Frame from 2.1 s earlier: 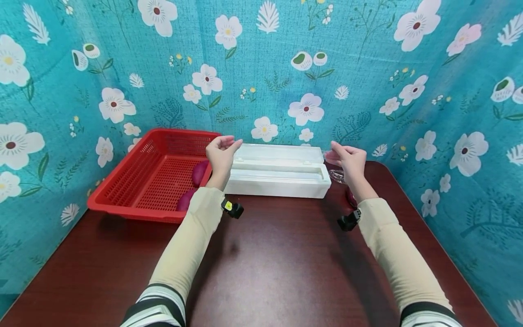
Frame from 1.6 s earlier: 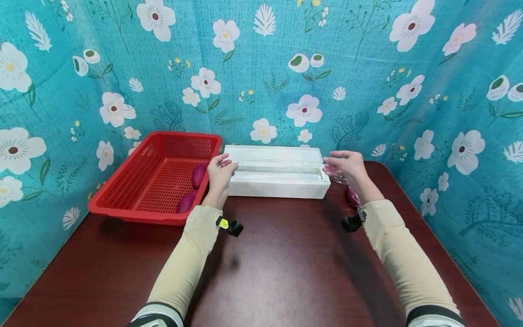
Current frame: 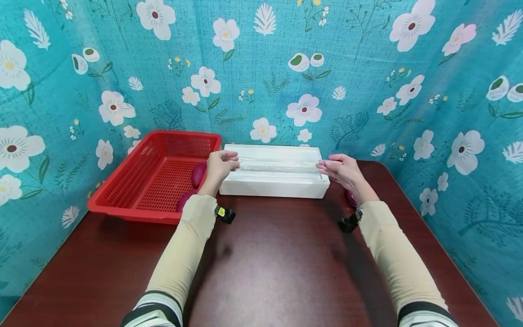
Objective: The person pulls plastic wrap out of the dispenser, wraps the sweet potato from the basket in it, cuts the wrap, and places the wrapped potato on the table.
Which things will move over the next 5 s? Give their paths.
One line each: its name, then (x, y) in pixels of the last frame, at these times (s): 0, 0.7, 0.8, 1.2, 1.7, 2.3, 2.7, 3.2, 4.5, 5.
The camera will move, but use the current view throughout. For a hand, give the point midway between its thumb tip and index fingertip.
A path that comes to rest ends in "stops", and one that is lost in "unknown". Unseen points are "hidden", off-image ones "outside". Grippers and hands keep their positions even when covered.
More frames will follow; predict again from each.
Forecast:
clear plastic wrap sheet: (278, 167) (280, 152) (280, 150) (280, 146) (282, 139) (285, 134) (288, 138) (288, 155) (281, 237) (279, 242)
left hand: (243, 157) (240, 140) (240, 138) (239, 128) (239, 116) (241, 108) (242, 118) (239, 143) (232, 255) (232, 257)
right hand: (329, 159) (333, 143) (334, 140) (336, 131) (340, 120) (349, 111) (355, 117) (367, 143) (346, 254) (335, 261)

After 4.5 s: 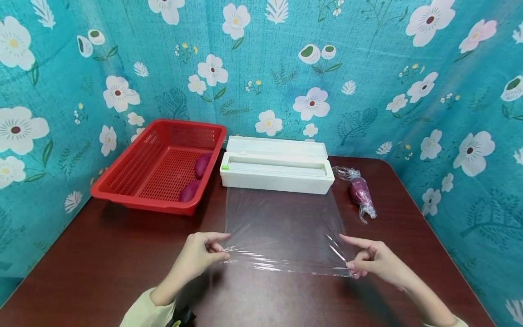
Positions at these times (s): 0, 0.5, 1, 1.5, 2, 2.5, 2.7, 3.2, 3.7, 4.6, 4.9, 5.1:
left hand: (234, 247) (234, 249) (234, 246) (234, 252) (236, 250) (229, 243) (234, 237) (228, 194) (220, 166) (203, 147) (204, 148) (205, 152)
right hand: (349, 251) (337, 257) (327, 259) stops

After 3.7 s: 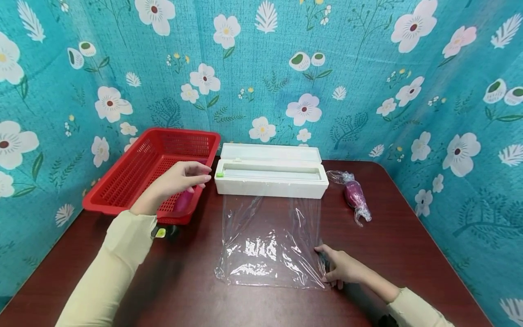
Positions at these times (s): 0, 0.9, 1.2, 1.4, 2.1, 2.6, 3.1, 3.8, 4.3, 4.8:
purple sweet potato: (196, 173) (196, 173) (196, 173) (196, 173) (198, 171) (197, 171) (197, 170) (187, 160) (193, 149) (225, 148)
left hand: (214, 174) (197, 155) (198, 156) (199, 160) (198, 171) (201, 171) (198, 172) (185, 162) (192, 149) (219, 150)

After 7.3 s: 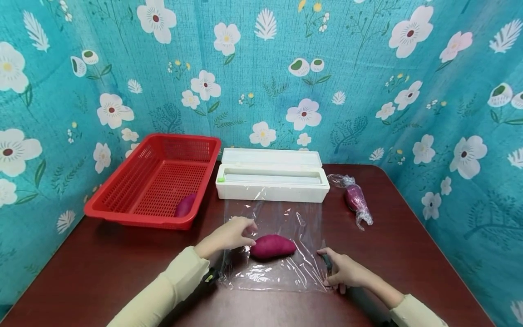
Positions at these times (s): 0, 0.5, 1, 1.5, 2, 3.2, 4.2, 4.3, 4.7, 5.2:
clear plastic wrap sheet: (274, 242) (275, 241) (276, 241) (276, 241) (276, 233) (274, 230) (276, 228) stops
left hand: (260, 239) (238, 268) (227, 287) (231, 285) (235, 274) (234, 268) (236, 241) (236, 240) (240, 233) (245, 231)
right hand: (323, 268) (326, 273) (331, 283) (331, 284) (329, 274) (327, 268) (323, 250) (322, 248) (314, 240) (306, 244)

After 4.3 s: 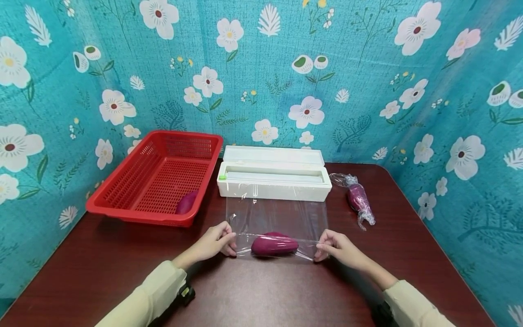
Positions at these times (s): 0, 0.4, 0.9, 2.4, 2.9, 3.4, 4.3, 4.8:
clear plastic wrap sheet: (276, 225) (275, 223) (276, 223) (275, 217) (275, 214) (275, 212) (274, 206) (275, 204)
purple sweet potato: (274, 244) (275, 239) (276, 238) (275, 233) (274, 228) (275, 222) (273, 212) (274, 207)
left hand: (237, 238) (241, 231) (246, 229) (258, 237) (257, 233) (257, 223) (265, 214) (264, 210)
right hand: (324, 247) (316, 239) (307, 243) (303, 238) (302, 223) (297, 223) (297, 214) (294, 208)

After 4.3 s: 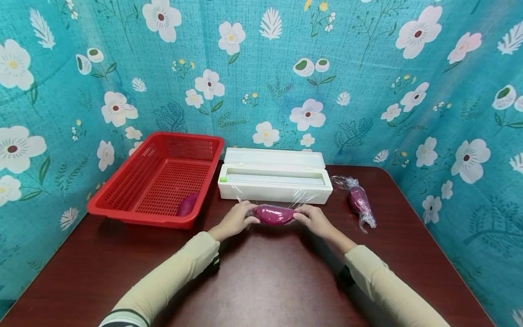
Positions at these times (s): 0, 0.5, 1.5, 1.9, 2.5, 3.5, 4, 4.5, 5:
clear plastic wrap sheet: (275, 209) (276, 206) (274, 199) (274, 197) (274, 200) (272, 203) stops
purple sweet potato: (274, 214) (275, 210) (274, 200) (274, 198) (274, 202) (272, 205) stops
left hand: (266, 216) (265, 212) (259, 202) (258, 199) (262, 197) (237, 190) (241, 187) (237, 185) (235, 186)
right hand: (298, 216) (295, 211) (294, 204) (294, 201) (293, 205) (293, 206) (294, 208) (289, 205) (286, 203)

